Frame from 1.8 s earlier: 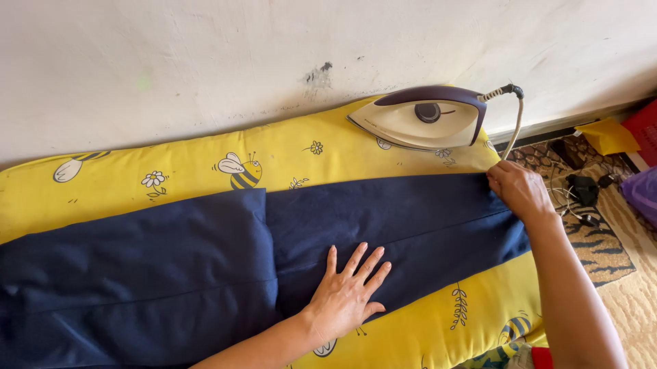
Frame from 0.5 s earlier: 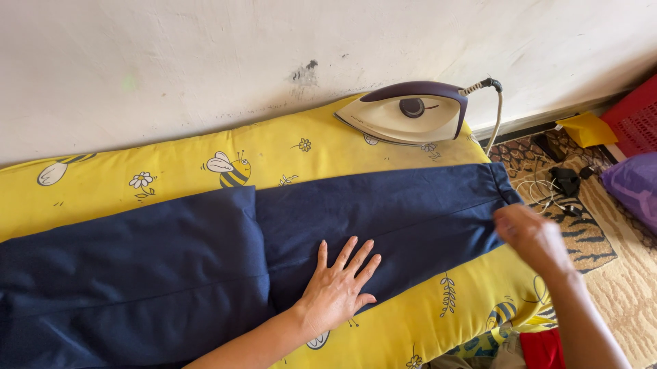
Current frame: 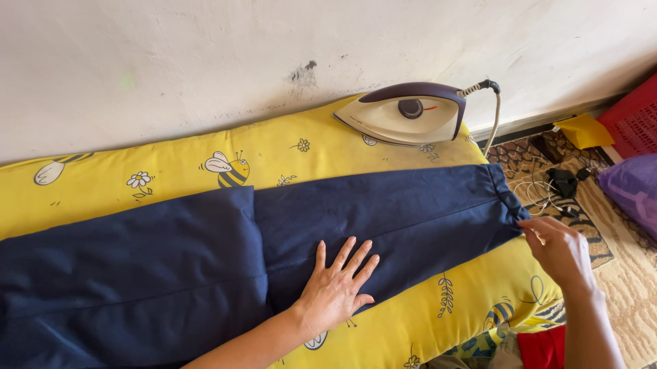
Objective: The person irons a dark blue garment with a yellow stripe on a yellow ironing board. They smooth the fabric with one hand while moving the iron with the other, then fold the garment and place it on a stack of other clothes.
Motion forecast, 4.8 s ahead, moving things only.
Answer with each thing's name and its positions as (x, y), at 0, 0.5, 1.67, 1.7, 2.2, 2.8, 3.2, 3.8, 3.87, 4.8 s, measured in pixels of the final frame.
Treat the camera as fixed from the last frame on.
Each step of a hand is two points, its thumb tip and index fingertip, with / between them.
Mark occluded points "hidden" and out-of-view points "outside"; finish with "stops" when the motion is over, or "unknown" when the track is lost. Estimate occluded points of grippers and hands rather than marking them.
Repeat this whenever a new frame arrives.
cream and purple clothes iron: (404, 115) (404, 115) (404, 115) (400, 116) (412, 290) (369, 280) (403, 199) (468, 251) (463, 210) (508, 195)
left hand: (373, 300)/(377, 257) (373, 301)/(378, 257) (373, 301)/(376, 257) (373, 300)/(376, 257) (297, 238)/(279, 206) (295, 236)/(277, 208) (364, 201)/(349, 174) (382, 205)/(368, 174) (380, 205)/(368, 174) (388, 193)/(383, 182)
right hand: (526, 230)/(519, 224) (519, 227)/(523, 228) (433, 127)/(436, 91) (413, 123)/(409, 81) (417, 259)/(381, 224) (353, 248)/(335, 220) (396, 160)/(388, 144) (460, 207)/(461, 184) (453, 171)/(457, 153) (502, 155)/(498, 137)

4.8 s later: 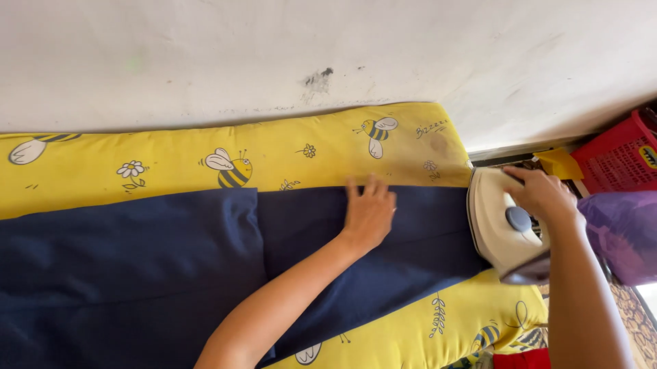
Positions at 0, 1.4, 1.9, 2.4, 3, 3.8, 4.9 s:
cream and purple clothes iron: (508, 223) (503, 256) (441, 191) (441, 191) (475, 262) (397, 238) (308, 205)
navy track pants with yellow stripe: (246, 277) (246, 277) (258, 278) (257, 277) (254, 275) (254, 275) (236, 295)
left hand: (393, 209)/(389, 198) (349, 290)/(338, 274) (306, 346)/(317, 339) (303, 344)/(314, 333) (303, 341)/(313, 334) (304, 354)/(311, 336) (194, 329)/(196, 344)
right hand: (508, 185)/(504, 166) (492, 241)/(513, 235) (518, 222)/(500, 215) (536, 239)/(530, 251) (462, 276)/(490, 256) (379, 252)/(398, 222) (305, 188)/(326, 169)

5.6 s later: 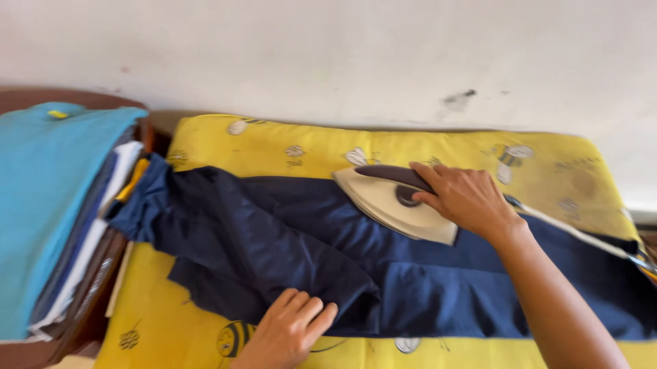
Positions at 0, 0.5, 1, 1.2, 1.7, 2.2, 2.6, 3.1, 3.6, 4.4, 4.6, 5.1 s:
cream and purple clothes iron: (400, 203) (367, 208) (335, 219) (288, 192) (356, 234) (314, 222) (251, 187) (311, 214) (335, 229) (391, 230) (484, 289) (305, 318)
navy track pants with yellow stripe: (361, 258) (334, 262) (346, 273) (347, 266) (341, 269) (343, 269) (335, 255) (334, 262) (345, 265) (352, 259) stops
left hand: (314, 316)/(331, 305) (312, 287)/(288, 277) (230, 204)/(213, 182) (220, 182)/(210, 174) (211, 173)/(205, 176) (205, 175)/(198, 176) (198, 181)/(186, 164) (190, 180)/(186, 173) (195, 181)/(189, 175) (379, 336)/(359, 314) (369, 334)/(375, 306) (378, 223)/(384, 204)
right hand: (415, 195)/(417, 164) (359, 190)/(343, 165) (329, 206)/(305, 186) (271, 174)/(250, 155) (352, 223)/(330, 204) (308, 214)/(285, 200) (232, 168)/(210, 154) (302, 201)/(281, 186) (329, 220)/(315, 207) (387, 214)/(369, 186) (484, 279)/(495, 261) (285, 310)/(289, 288)

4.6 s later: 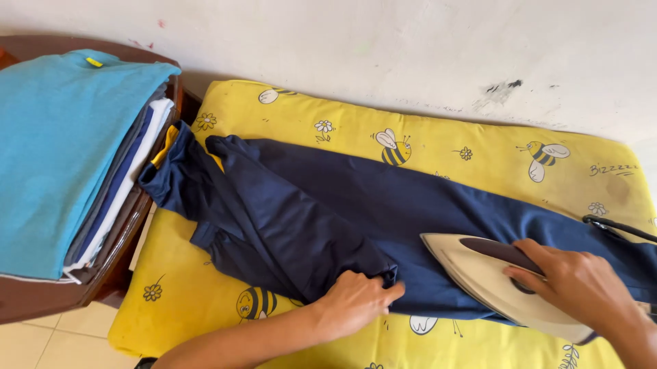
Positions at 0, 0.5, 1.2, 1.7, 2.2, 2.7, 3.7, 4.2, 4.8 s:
cream and purple clothes iron: (508, 282) (330, 292) (314, 279) (341, 289) (319, 289) (289, 288) (527, 273) (601, 333) (546, 326)
navy track pants with yellow stripe: (380, 234) (382, 238) (373, 242) (367, 231) (365, 231) (377, 231) (376, 247) (363, 249) (363, 250)
left hand: (388, 313)/(396, 287) (411, 205)/(419, 187) (213, 248)/(197, 254) (178, 229)/(172, 238) (179, 239)/(164, 231) (184, 237)/(175, 235) (184, 234)/(156, 230) (162, 226)/(144, 213) (163, 229)/(145, 215)
right hand: (511, 272)/(524, 255) (312, 280)/(317, 260) (302, 274)/(311, 249) (344, 279)/(347, 257) (324, 277)/(328, 255) (288, 287)/(286, 265) (537, 270)/(536, 248) (624, 343)/(649, 347) (559, 332)/(585, 330)

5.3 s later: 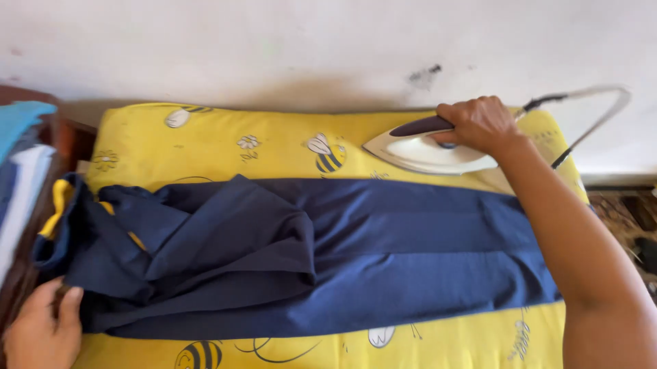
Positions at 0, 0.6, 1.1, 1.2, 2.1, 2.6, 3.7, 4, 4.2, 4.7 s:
cream and purple clothes iron: (433, 146) (438, 128) stops
navy track pants with yellow stripe: (318, 256) (322, 256) (356, 250) (343, 249) (329, 279) (336, 276) (339, 258) (349, 261) (349, 261) (337, 253)
left hand: (74, 293)/(61, 277) (150, 229)/(147, 235) (154, 257)/(127, 229) (119, 257)/(84, 236) (59, 292)/(22, 252) (193, 233)/(189, 223) outside/(336, 321) (334, 344)/(342, 299) (329, 279)/(327, 229) (326, 281)/(324, 230)
right hand: (434, 135)/(451, 119) (233, 263)/(223, 178) outside/(634, 225) outside/(617, 258) (606, 303)/(632, 294) (595, 270)/(605, 264) (577, 252)/(600, 273) (507, 267)/(540, 238) (452, 286)/(464, 247) (641, 275)/(626, 301)

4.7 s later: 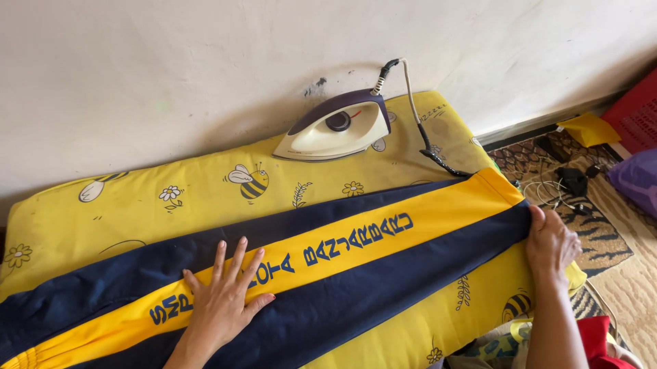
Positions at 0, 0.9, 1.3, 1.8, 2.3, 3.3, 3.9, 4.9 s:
cream and purple clothes iron: (336, 128) (353, 176) (348, 188) (338, 154) (338, 154) (281, 184) (137, 299) (255, 278)
navy track pants with yellow stripe: (289, 269) (279, 284) (279, 284) (292, 270) (294, 272) (301, 269) (301, 269) (248, 312)
left hand: (275, 296)/(263, 249) (253, 236)/(252, 224) (261, 242)/(244, 213) (271, 241)/(252, 210) (271, 241)/(252, 210) outside/(293, 339) outside/(298, 363) (53, 276)/(49, 288)
right hand: (537, 203)/(539, 228) (339, 167)/(367, 144) (325, 194)/(339, 170) (466, 190)/(462, 186) (456, 192)/(453, 191) (267, 183)/(283, 157) (111, 288)/(114, 256) (232, 272)/(243, 247)

